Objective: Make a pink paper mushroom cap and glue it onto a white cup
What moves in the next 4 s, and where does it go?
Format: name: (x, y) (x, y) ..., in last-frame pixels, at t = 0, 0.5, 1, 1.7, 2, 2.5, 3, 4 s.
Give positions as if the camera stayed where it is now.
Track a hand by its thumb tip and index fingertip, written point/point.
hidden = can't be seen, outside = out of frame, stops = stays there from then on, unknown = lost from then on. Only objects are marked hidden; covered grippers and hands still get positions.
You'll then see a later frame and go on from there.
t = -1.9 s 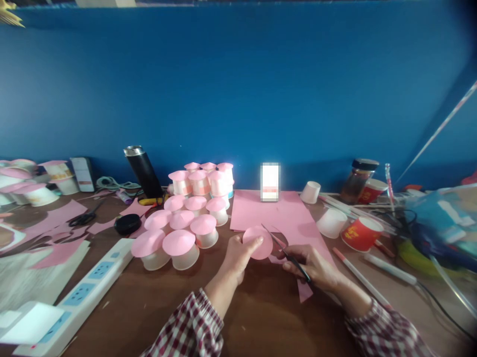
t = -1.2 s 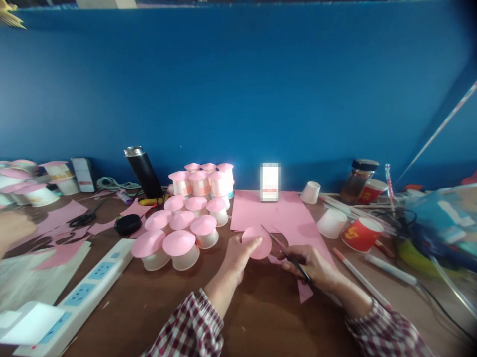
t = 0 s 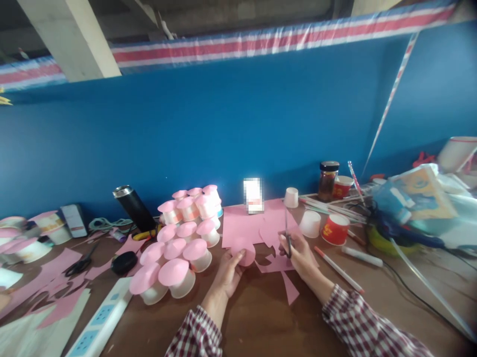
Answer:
pink paper circle: (243, 253) (249, 256) (255, 262) (254, 262) (254, 263) (253, 263) (254, 262) (248, 246)
black-handled scissors: (288, 238) (280, 244) (278, 247) (280, 244) (277, 244) (274, 246) (274, 245) (269, 247)
left hand: (245, 249)/(247, 247) (252, 252)/(254, 255) (258, 260)/(258, 261) (257, 258)/(258, 261) (256, 260)/(257, 260) (257, 260)/(257, 258) (256, 260)/(256, 257) (252, 243)/(254, 242)
right hand: (280, 236)/(279, 236) (271, 249)/(272, 242) (271, 254)/(271, 249) (272, 245)/(272, 244) (269, 246)/(268, 244) (267, 251)/(266, 248) (266, 249)/(268, 245) (260, 250)/(262, 239)

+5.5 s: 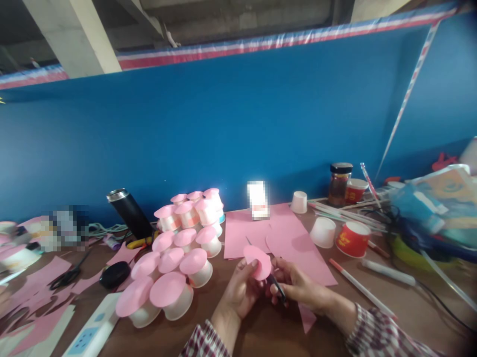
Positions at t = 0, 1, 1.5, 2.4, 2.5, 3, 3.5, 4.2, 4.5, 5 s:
pink paper circle: (258, 262) (247, 256) (251, 256) stops
black-handled scissors: (271, 277) (274, 269) (273, 265) stops
left hand: (258, 259)/(262, 262) (252, 251)/(253, 251) (252, 253)/(254, 250) (252, 252)/(255, 253) stops
right hand: (270, 286)/(270, 276) (267, 275)/(267, 270) (268, 274)/(261, 266) (268, 275)/(262, 271) (268, 276)/(263, 271) (267, 273)/(261, 267) (269, 274)/(262, 266) (270, 276)/(264, 267) (269, 276)/(263, 270) (269, 276)/(267, 277)

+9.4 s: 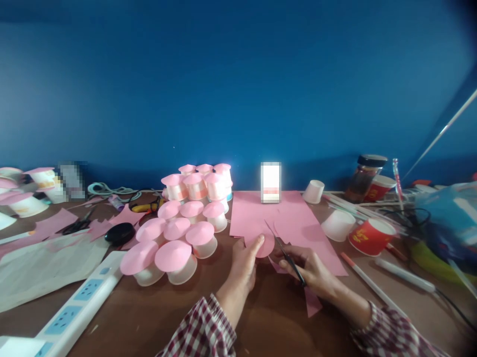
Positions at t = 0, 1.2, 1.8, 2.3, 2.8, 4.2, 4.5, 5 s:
left hand: (264, 233)/(262, 229) (264, 232)/(263, 232) (263, 232)/(261, 233) (263, 232)/(260, 230) (265, 234)/(263, 232) (266, 234)/(264, 236) (266, 234)/(263, 237) (269, 237)/(265, 243)

